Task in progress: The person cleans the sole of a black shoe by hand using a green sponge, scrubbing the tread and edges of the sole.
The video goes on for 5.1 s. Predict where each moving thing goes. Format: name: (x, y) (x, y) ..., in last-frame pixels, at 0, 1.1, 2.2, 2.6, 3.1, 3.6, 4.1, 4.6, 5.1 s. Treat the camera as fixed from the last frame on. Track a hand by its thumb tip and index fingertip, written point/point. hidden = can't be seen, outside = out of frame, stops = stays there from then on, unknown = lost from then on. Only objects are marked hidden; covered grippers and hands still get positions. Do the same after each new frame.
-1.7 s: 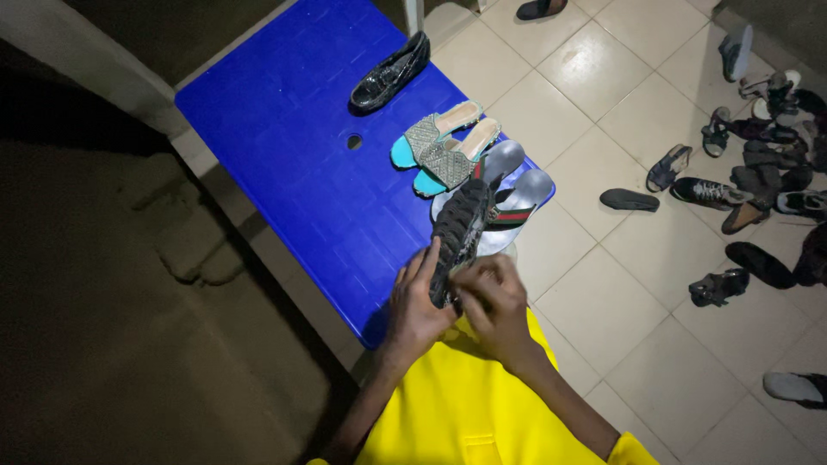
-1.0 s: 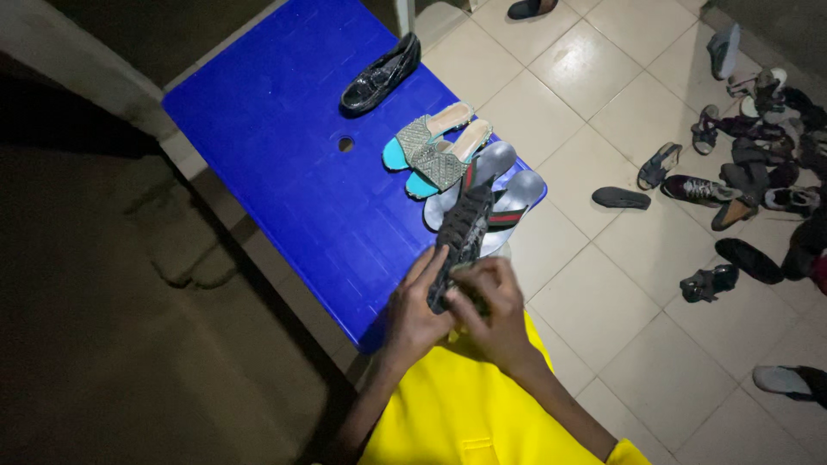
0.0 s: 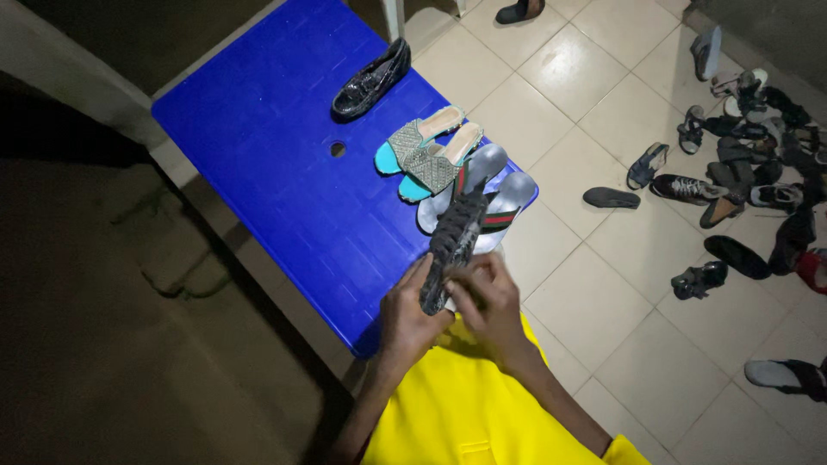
black glossy loafer: (452, 249) (457, 249) (451, 249) (447, 243) (447, 248) (426, 238) (432, 244) (425, 245) (431, 252)
green sponge: (457, 279) (460, 290) (452, 297) (450, 294) (456, 280) (437, 288) (445, 270) (439, 285) (465, 291)
left hand: (448, 307)/(427, 254) (443, 308)/(433, 255) (440, 313)/(423, 254) (445, 316)/(426, 254) (453, 314)/(428, 263) (435, 308)/(419, 253) (437, 311)/(413, 254) (432, 309)/(407, 251) (447, 307)/(410, 248)
right hand: (456, 279)/(457, 266) (448, 303)/(447, 284) (463, 289)/(472, 271) (455, 307)/(445, 291) (462, 277)/(462, 263) (439, 312)/(428, 295) (448, 265)/(450, 253) (437, 306)/(427, 288) (454, 284)/(446, 268)

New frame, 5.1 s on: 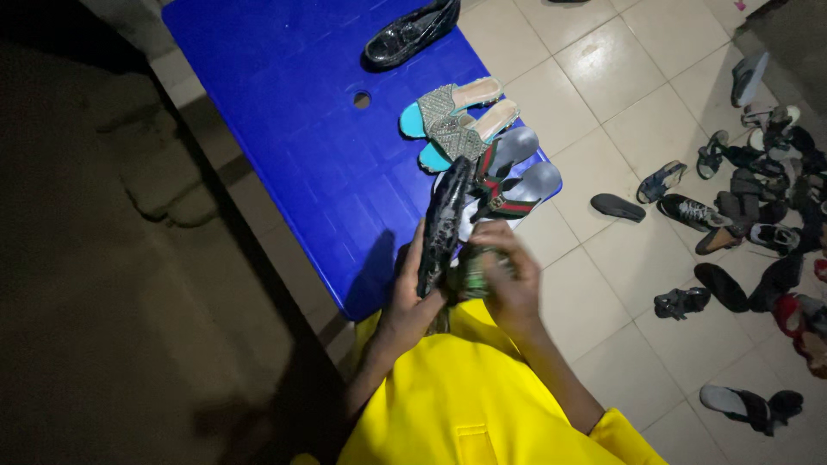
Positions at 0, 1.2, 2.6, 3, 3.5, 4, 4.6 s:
black glossy loafer: (443, 226) (451, 215) (443, 222) (472, 224) (499, 216) (497, 220) (481, 221)
green sponge: (474, 273) (462, 253) (452, 247) (492, 227) (509, 246) (521, 228) (507, 233)
left hand: (449, 285)/(422, 218) (448, 284)/(424, 219) (426, 281)/(423, 223) (453, 270)/(452, 220) (497, 256)/(479, 211) (493, 259)/(479, 214) (468, 263)/(459, 218)
right hand: (464, 263)/(460, 246) (434, 296)/(451, 258) (451, 264)/(451, 247) (486, 243)/(492, 230) (502, 255)/(498, 247) (517, 236)/(521, 225) (494, 241)/(501, 230)

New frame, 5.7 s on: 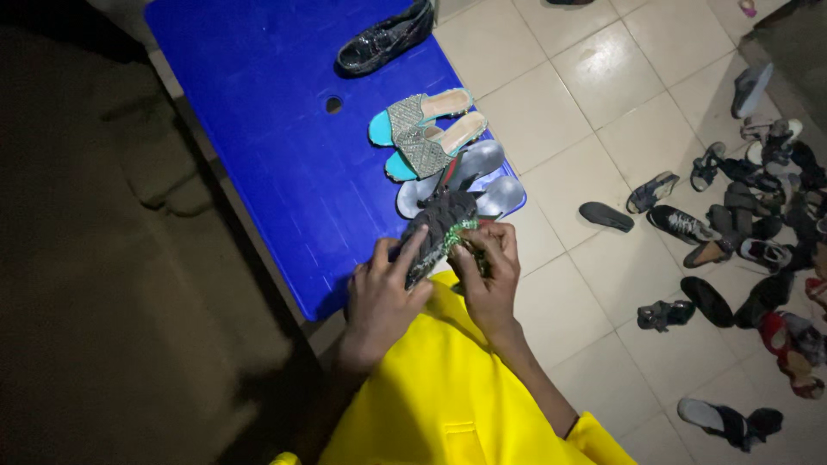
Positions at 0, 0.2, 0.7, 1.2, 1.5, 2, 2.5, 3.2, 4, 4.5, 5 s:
green sponge: (457, 239) (431, 258) (462, 242) (439, 258) (442, 253) (465, 238) (440, 255) (434, 256) (450, 242) (448, 244) (456, 240)
left hand: (426, 282)/(421, 226) (419, 283)/(413, 223) (416, 285)/(407, 232) (418, 283)/(412, 224) (420, 285)/(414, 228) (421, 284)/(425, 220) (419, 278)/(429, 222) (421, 281)/(417, 225) (420, 272)/(428, 211) (427, 265)/(441, 204) (427, 267)/(446, 211)
right hand: (454, 250)/(456, 241) (429, 285)/(429, 268) (458, 251)/(462, 230) (439, 280)/(434, 253) (440, 273)/(440, 254) (460, 251)/(457, 241) (448, 269)/(448, 255) (435, 276)/(436, 259) (452, 255)/(453, 237) (439, 266)/(439, 248) (460, 241)/(463, 234)

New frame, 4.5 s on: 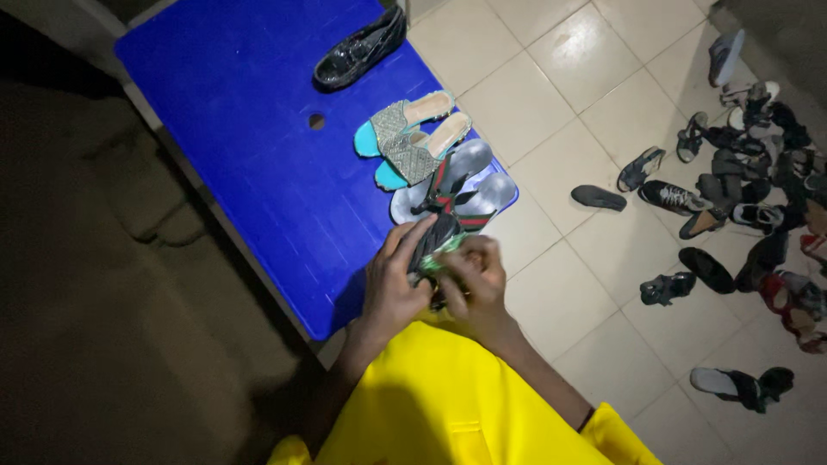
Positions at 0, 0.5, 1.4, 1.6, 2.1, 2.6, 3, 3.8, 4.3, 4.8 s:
black glossy loafer: (433, 245) (424, 259) (430, 256) (428, 225) (437, 211) (426, 211) (427, 210) (430, 226) (403, 236) (429, 219)
green sponge: (441, 256) (448, 252) (466, 259) (455, 264) (424, 273) (423, 261) (409, 289) (432, 260) (447, 269) (455, 266)
left hand: (423, 279)/(429, 217) (422, 282)/(435, 224) (448, 309)/(451, 242) (436, 259)/(423, 216) (410, 249)/(422, 226) (405, 248)/(398, 221) (404, 250)/(386, 214) (413, 272)/(410, 241) (356, 253)/(374, 234) (389, 263)/(389, 233)
right hand: (434, 278)/(432, 260) (453, 252)/(455, 245) (465, 252)/(461, 237) (447, 266)/(453, 251) (428, 300)/(425, 278) (440, 273)/(431, 261) (430, 307)/(418, 296) (439, 280)/(432, 272) (454, 275)/(444, 269) (461, 253)/(455, 249)

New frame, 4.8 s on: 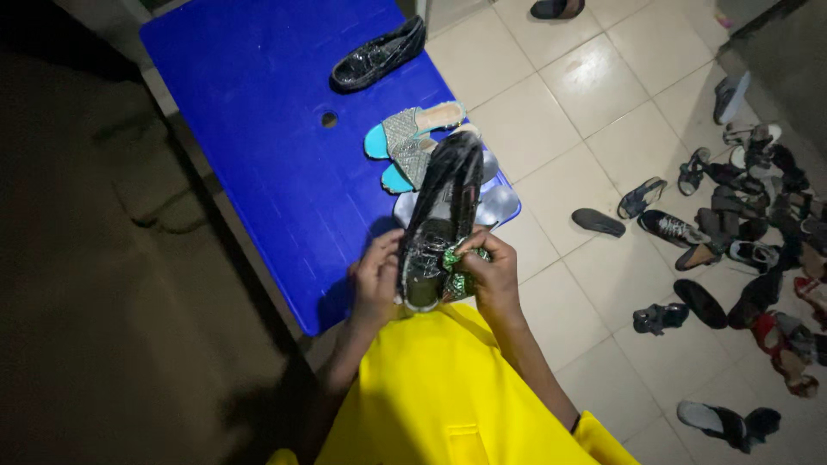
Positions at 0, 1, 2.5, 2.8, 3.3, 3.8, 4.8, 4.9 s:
black glossy loafer: (441, 220) (419, 212) (412, 256) (411, 254) (411, 255) (404, 256) stops
green sponge: (461, 269) (467, 262) (450, 245) (447, 246) (467, 231) (452, 239) (452, 245) (433, 259)
left hand: (398, 258)/(400, 230) (432, 233)/(420, 236) (427, 283)/(423, 224) (428, 279)/(418, 220) (428, 281)/(415, 217) (422, 279)/(398, 218) (421, 286)/(404, 222) (422, 285)/(405, 221)
right hand: (468, 256)/(463, 251) (469, 260)/(466, 253) (453, 273)/(454, 252) (443, 275)/(448, 258) (464, 244)/(470, 234) (463, 262)/(457, 237) (465, 265)/(470, 243) (446, 281)/(445, 262)

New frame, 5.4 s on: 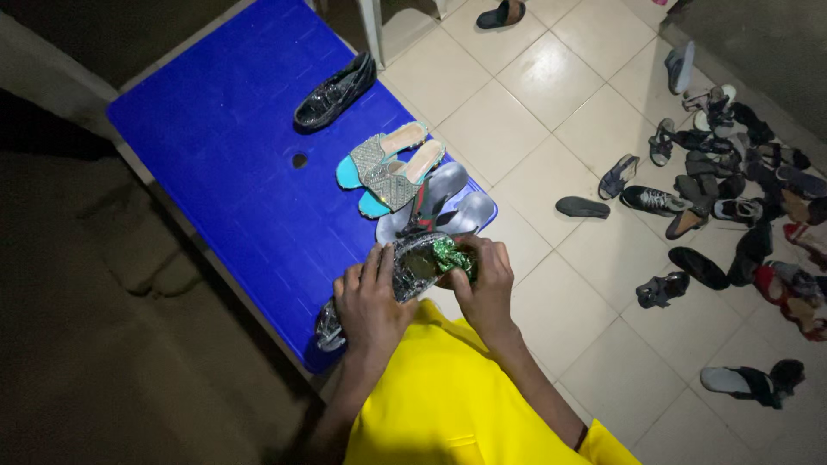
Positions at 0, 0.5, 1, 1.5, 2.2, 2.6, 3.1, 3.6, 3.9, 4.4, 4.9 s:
black glossy loafer: (394, 280) (388, 277) (393, 279) (393, 277) (388, 282) (385, 281) (383, 282) (380, 281) (379, 277) (374, 278) (359, 283)
green sponge: (451, 256) (424, 273) (444, 256) (423, 277) (418, 261) (420, 252) (427, 250) (414, 256) (407, 257) (404, 247) (386, 222)
left hand: (415, 302)/(386, 243) (414, 299)/(384, 240) (416, 297)/(384, 242) (418, 296)/(388, 239) (414, 302)/(392, 244) (410, 300)/(384, 243) (412, 301)/(390, 242) (406, 299)/(384, 241) (405, 297)/(380, 240) (401, 295)/(370, 238) (400, 296)/(348, 260)
right hand: (455, 271)/(456, 246) (437, 294)/(427, 275) (453, 268)/(448, 255) (436, 295)/(425, 277) (433, 286)/(419, 260) (423, 272)/(421, 251) (438, 262)/(429, 242) (421, 278)/(408, 259) (414, 276)/(411, 252) (419, 271)/(404, 244) (412, 247)/(390, 228)

